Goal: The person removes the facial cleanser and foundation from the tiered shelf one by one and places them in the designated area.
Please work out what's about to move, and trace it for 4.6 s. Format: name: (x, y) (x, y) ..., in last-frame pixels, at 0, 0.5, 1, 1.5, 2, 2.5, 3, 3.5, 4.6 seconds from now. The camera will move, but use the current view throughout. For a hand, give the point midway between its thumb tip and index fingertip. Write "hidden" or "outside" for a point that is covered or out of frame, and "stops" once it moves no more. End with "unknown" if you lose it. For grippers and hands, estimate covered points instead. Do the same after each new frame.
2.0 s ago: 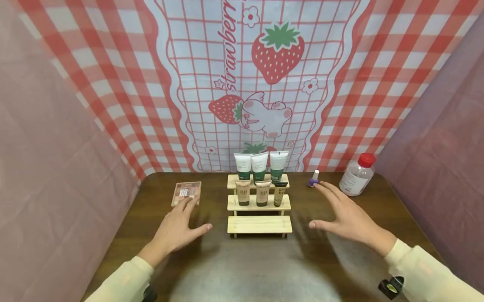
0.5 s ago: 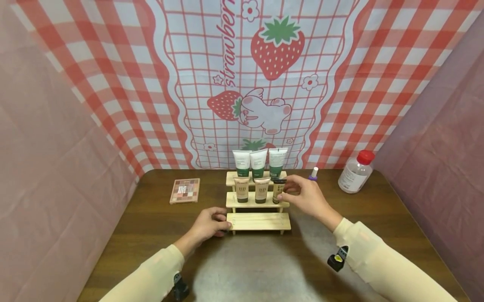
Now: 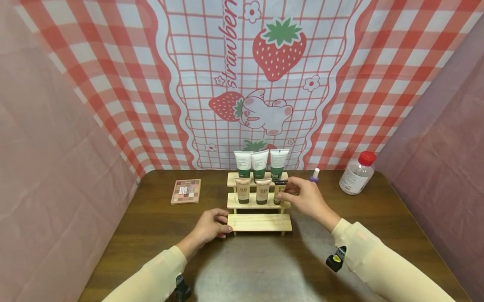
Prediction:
slim gold tube with black cap: (279, 192) (283, 191) (308, 198) (308, 210) (307, 211) (305, 212) (305, 213) (307, 216) (307, 216)
right hand: (280, 193) (285, 188) (308, 194) (308, 205) (307, 206) (308, 208) (308, 208) (305, 200) (268, 191)

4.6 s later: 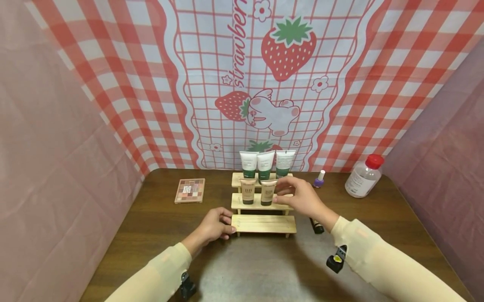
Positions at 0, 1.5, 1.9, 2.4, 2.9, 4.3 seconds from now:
beige BB cream tube: (267, 193) (271, 192) (296, 189) (323, 200) (329, 210) (328, 218)
right hand: (273, 192) (273, 193) (295, 186) (323, 195) (330, 206) (330, 214)

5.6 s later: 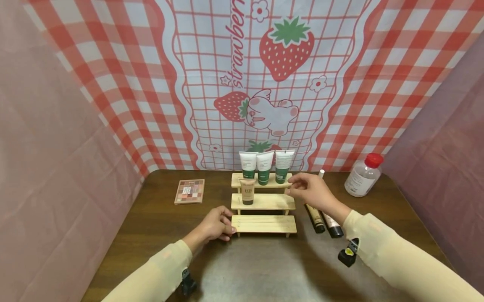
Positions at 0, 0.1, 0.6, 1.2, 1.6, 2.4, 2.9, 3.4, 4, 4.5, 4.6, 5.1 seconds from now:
beige BB cream tube: (247, 192) (247, 192) (247, 192) (247, 192) (247, 193) (249, 192) (295, 188) (338, 203) (346, 214) (346, 218) stops
right hand: (287, 186) (277, 186) (257, 188) (251, 190) (250, 190) (252, 191) (296, 184) (338, 197) (347, 211) (347, 214) stops

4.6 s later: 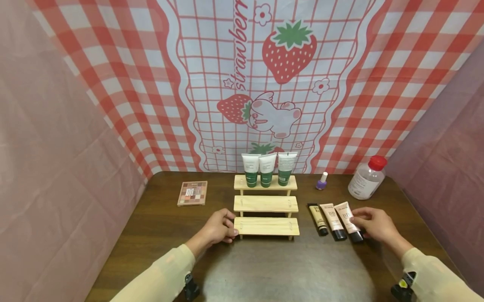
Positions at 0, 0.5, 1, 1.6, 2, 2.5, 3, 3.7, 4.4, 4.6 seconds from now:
white and green cleanser tube: (286, 169) (286, 169) (286, 169) (286, 169) (286, 169) (286, 168) (285, 168) (308, 178) (332, 230) (330, 244)
right hand: (350, 217) (351, 218) (346, 202) (301, 170) (291, 171) (287, 171) (286, 170) (308, 183) (334, 229) (332, 241)

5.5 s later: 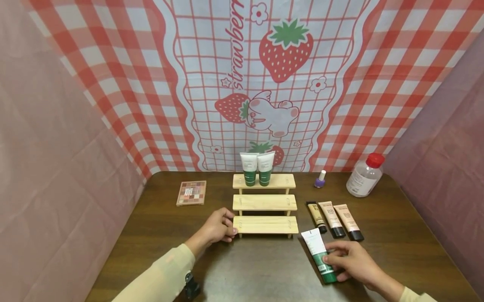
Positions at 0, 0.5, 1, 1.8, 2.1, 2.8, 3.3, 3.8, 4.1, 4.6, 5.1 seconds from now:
white and green cleanser tube: (265, 168) (265, 168) (265, 168) (265, 168) (265, 168) (265, 168) (265, 169) (265, 168) (266, 169) (288, 169) (330, 209)
right hand: (322, 253) (321, 256) (323, 256) (298, 190) (283, 176) (272, 168) (269, 167) (268, 168) (268, 168) (290, 169) (333, 205)

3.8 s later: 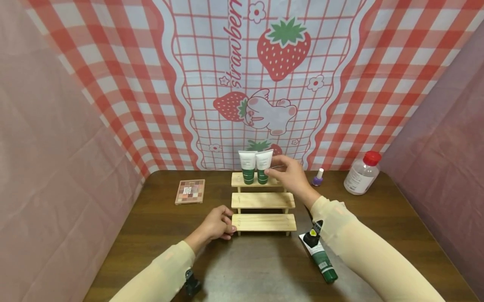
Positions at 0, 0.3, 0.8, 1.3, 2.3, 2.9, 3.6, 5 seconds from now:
white and green cleanser tube: (263, 166) (264, 167) (286, 167) (328, 206) (340, 251) (341, 257) (342, 260) (343, 267)
right hand: (266, 166) (266, 166) (288, 167) (330, 202) (342, 247) (343, 253) (343, 255) (280, 177)

